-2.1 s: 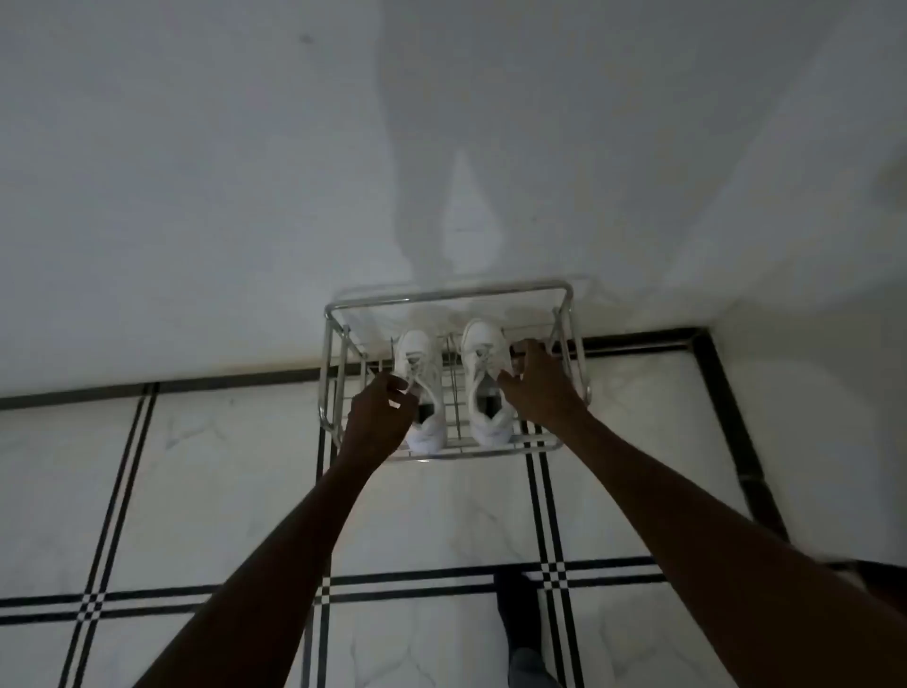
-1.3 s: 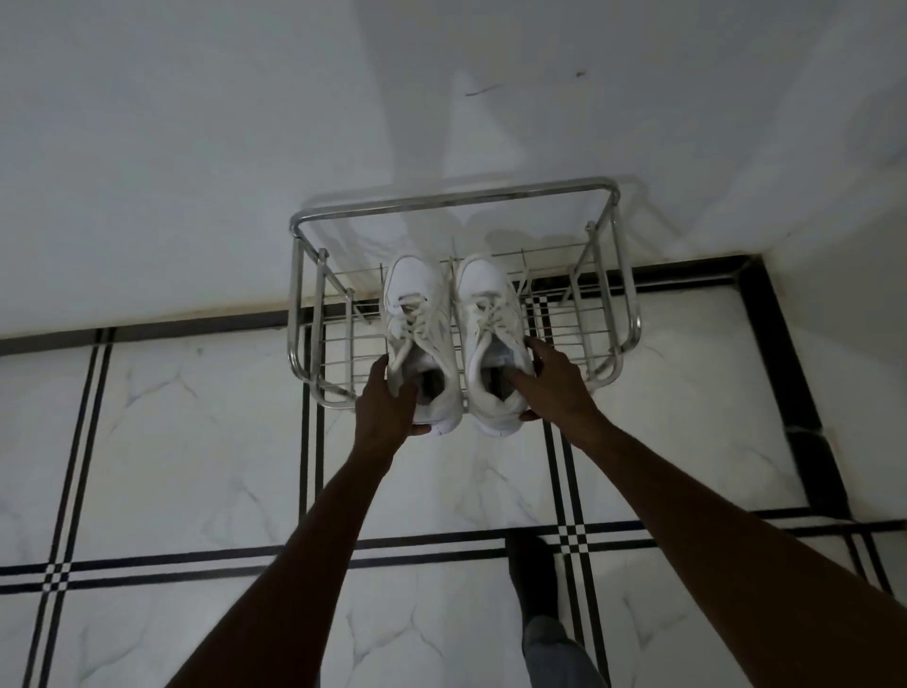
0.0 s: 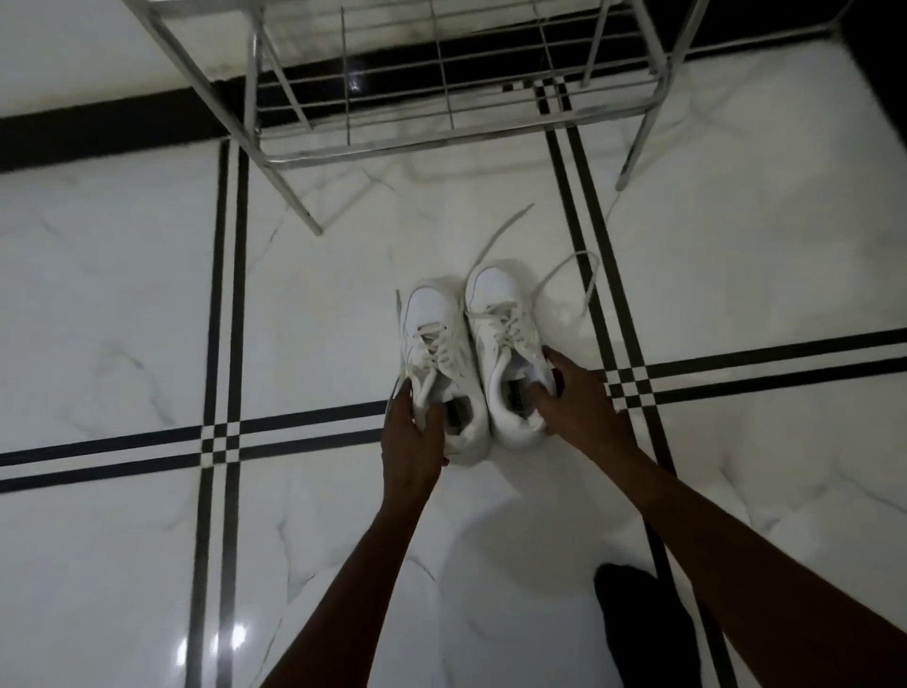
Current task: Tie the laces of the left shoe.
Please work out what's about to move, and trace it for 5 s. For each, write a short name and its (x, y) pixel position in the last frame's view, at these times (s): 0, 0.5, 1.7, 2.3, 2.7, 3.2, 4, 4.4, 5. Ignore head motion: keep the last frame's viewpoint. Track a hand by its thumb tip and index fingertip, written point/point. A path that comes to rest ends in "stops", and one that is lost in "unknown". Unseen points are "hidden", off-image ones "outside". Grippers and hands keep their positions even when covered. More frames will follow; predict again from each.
white sneaker: (442, 370) (437, 372) (420, 393) (412, 400) (408, 401) (407, 400) (414, 379) stops
white sneaker: (509, 355) (501, 382) stops
left hand: (436, 399)/(415, 368) (433, 387)/(418, 374) (370, 371)/(376, 386) (356, 332)/(373, 333) (379, 320)/(407, 330) (388, 342)/(411, 364) (397, 339)/(388, 333) (370, 319)/(369, 306) (325, 310)/(316, 302)
right hand: (529, 383)/(538, 355) (444, 372)/(458, 366) (453, 352)/(443, 370) (410, 336)/(407, 335) (384, 356)/(401, 372) (414, 342)/(409, 337) (405, 334)/(407, 330) (398, 337)/(403, 328) (413, 337)/(419, 333)

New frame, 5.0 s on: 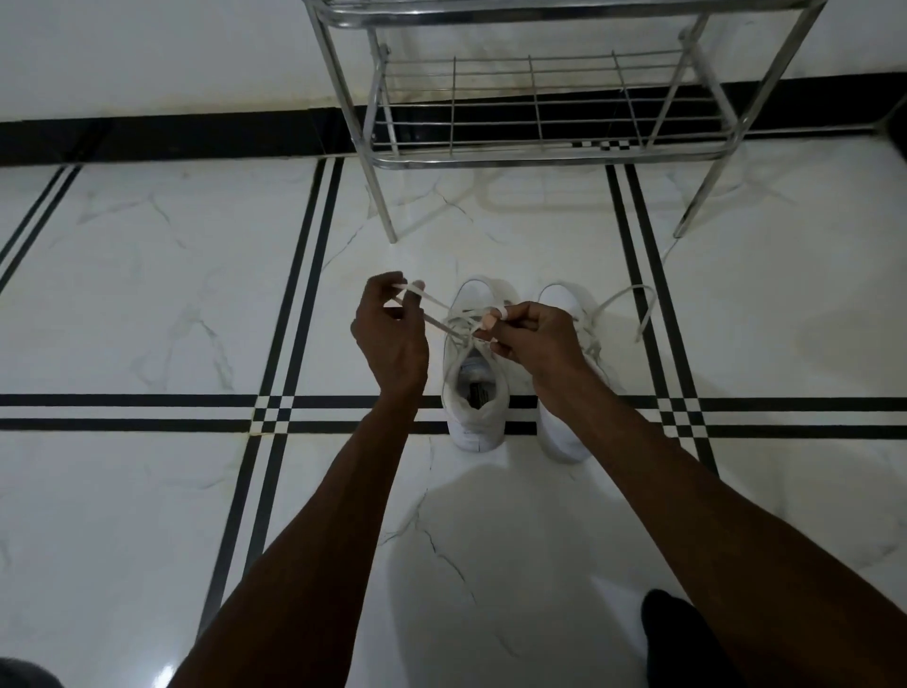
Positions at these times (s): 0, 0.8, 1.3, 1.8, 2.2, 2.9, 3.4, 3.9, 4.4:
left hand: (412, 286)/(403, 279) (437, 317)/(444, 344) (412, 335)/(434, 335) (425, 336)/(439, 339) (456, 331)/(460, 344) (435, 336)/(442, 356) (427, 352)/(431, 358) (420, 356)/(412, 325) (418, 293)/(436, 317)
right hand: (486, 323)/(491, 322) (469, 321)/(478, 316) (523, 309)/(517, 316) (531, 277)/(516, 277) (479, 327)/(476, 333) (492, 334)/(496, 344) (507, 338)/(512, 346) (509, 339)/(514, 318) (487, 276)/(478, 300)

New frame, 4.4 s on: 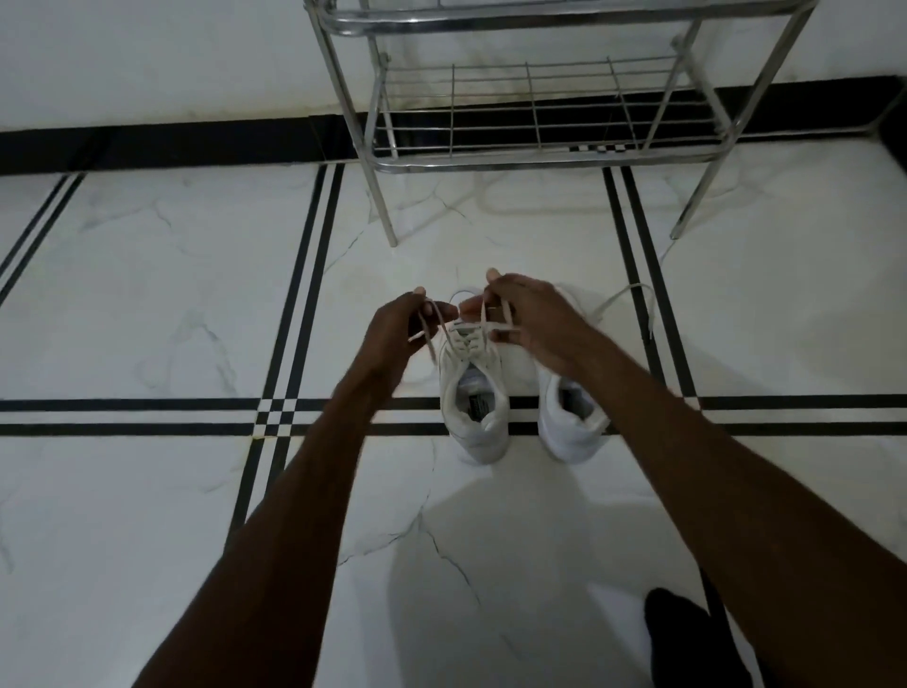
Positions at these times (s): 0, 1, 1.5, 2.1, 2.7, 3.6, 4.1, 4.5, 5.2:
left hand: (420, 294)/(438, 318) (461, 329)/(465, 312) (453, 334)/(430, 308) (458, 332)/(464, 313) (397, 361)/(401, 361) (406, 365)/(403, 360) (404, 373)/(404, 371) (454, 373)/(452, 351) (415, 376)/(428, 373)
right hand: (488, 277)/(480, 301) (469, 327)/(474, 320) (469, 322)/(461, 317) (464, 333)/(471, 322) (506, 341)/(537, 345) (535, 356)/(519, 353) (533, 350)/(521, 349) (521, 362)/(502, 359) (526, 366)/(530, 376)

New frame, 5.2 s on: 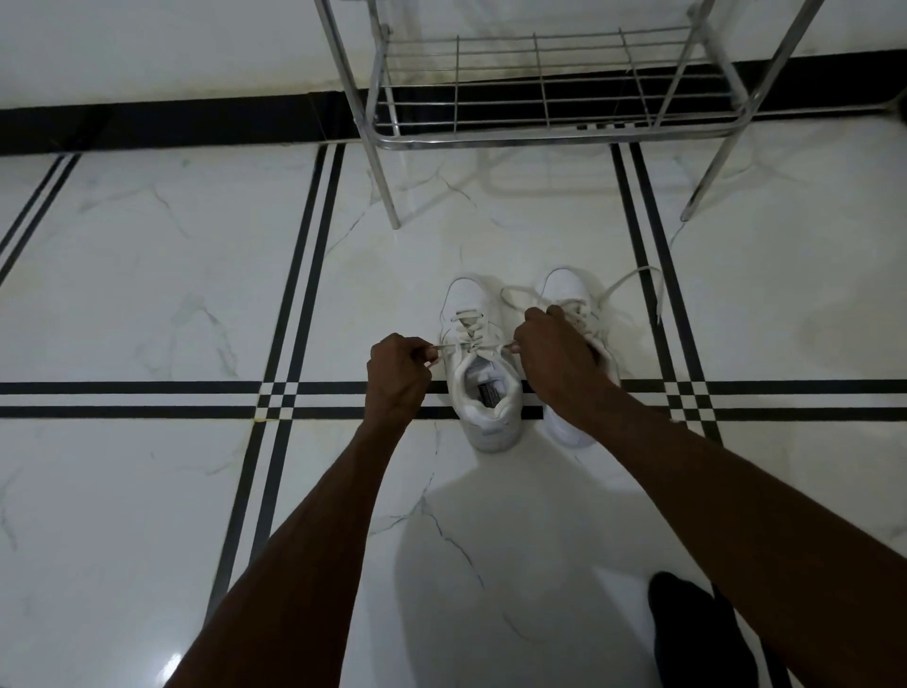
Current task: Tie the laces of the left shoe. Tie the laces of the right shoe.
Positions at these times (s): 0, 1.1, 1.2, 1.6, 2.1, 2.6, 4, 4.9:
white sneaker: (479, 365) (504, 344) stops
white sneaker: (574, 355) (588, 358) (592, 359) (590, 358) (588, 355) (592, 351) (576, 345) (557, 337)
left hand: (418, 359)/(432, 356) (591, 313)/(581, 340) (604, 314)/(590, 325) (567, 324)/(560, 326) (543, 320)/(541, 325) (549, 265)/(554, 278) (572, 300)/(584, 308) (532, 271)/(507, 252)
right hand: (531, 349)/(535, 360) (599, 330)/(601, 340) (604, 327)/(601, 336) (586, 332)/(592, 329) (608, 325)/(615, 328) (627, 283)/(621, 281) (603, 294)/(592, 294) (584, 290)/(598, 292)

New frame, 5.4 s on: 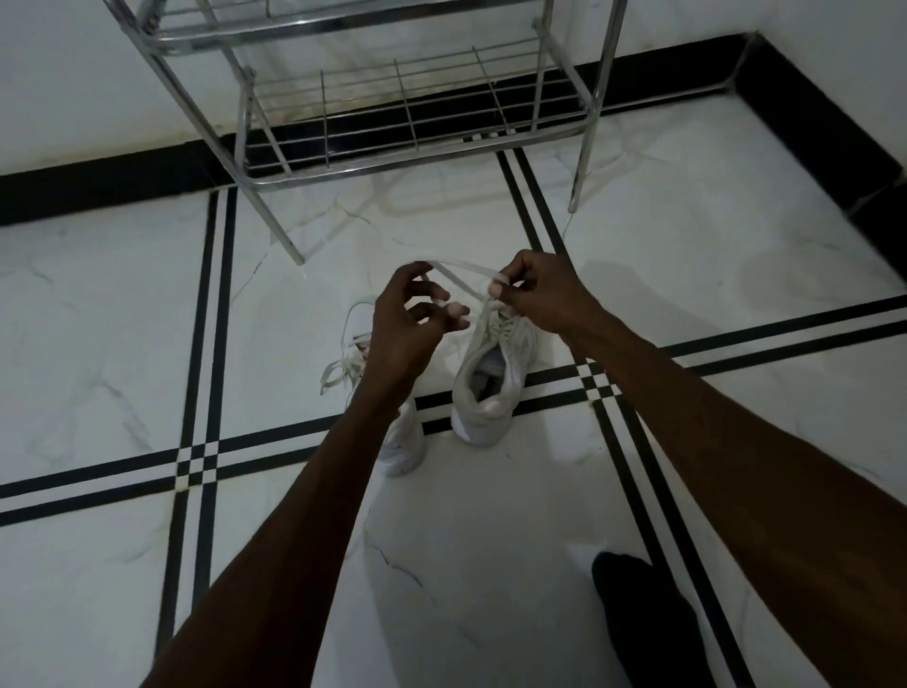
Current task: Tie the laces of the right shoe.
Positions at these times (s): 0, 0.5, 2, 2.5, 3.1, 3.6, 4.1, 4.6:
left hand: (455, 312)/(435, 274) (452, 288)/(454, 306) (413, 330)/(407, 316) (488, 321)/(482, 342) (440, 352)/(444, 352) (466, 327)/(474, 345) (467, 319)/(469, 343) (446, 339)/(451, 348)
right hand: (490, 291)/(503, 289) (487, 294)/(497, 290) (571, 304)/(563, 315) (512, 324)/(513, 337) (513, 325)/(511, 335) stops

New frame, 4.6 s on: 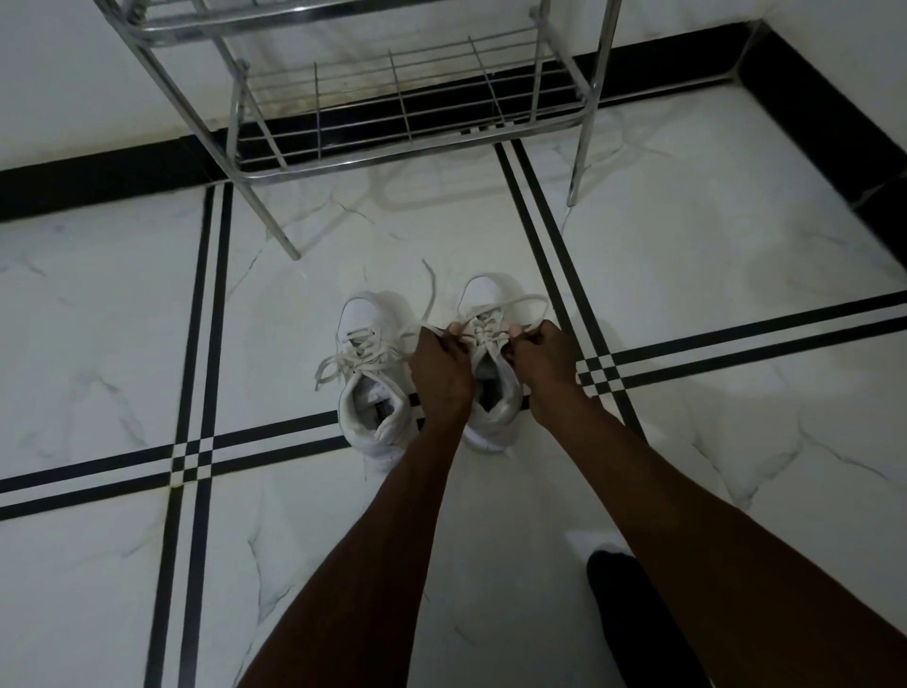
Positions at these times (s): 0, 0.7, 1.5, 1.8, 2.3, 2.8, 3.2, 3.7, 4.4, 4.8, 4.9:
left hand: (440, 335)/(445, 344) (457, 354)/(458, 328) (468, 288)/(481, 294) (464, 305)/(480, 286) (474, 307)/(449, 289) (462, 318)/(472, 293) (444, 325)/(446, 326) (419, 358)/(427, 350) (456, 361)/(459, 324) (448, 356)/(456, 357) (434, 357)/(445, 361)
right hand: (511, 326)/(511, 335) (526, 347)/(525, 339) (494, 298)/(484, 266) (484, 293)/(491, 292) (487, 292)/(485, 288) (491, 307)/(494, 302) (538, 313)/(550, 316) (564, 328)/(568, 345) (491, 357)/(507, 320) (521, 340)/(521, 334) (529, 340)/(525, 337)

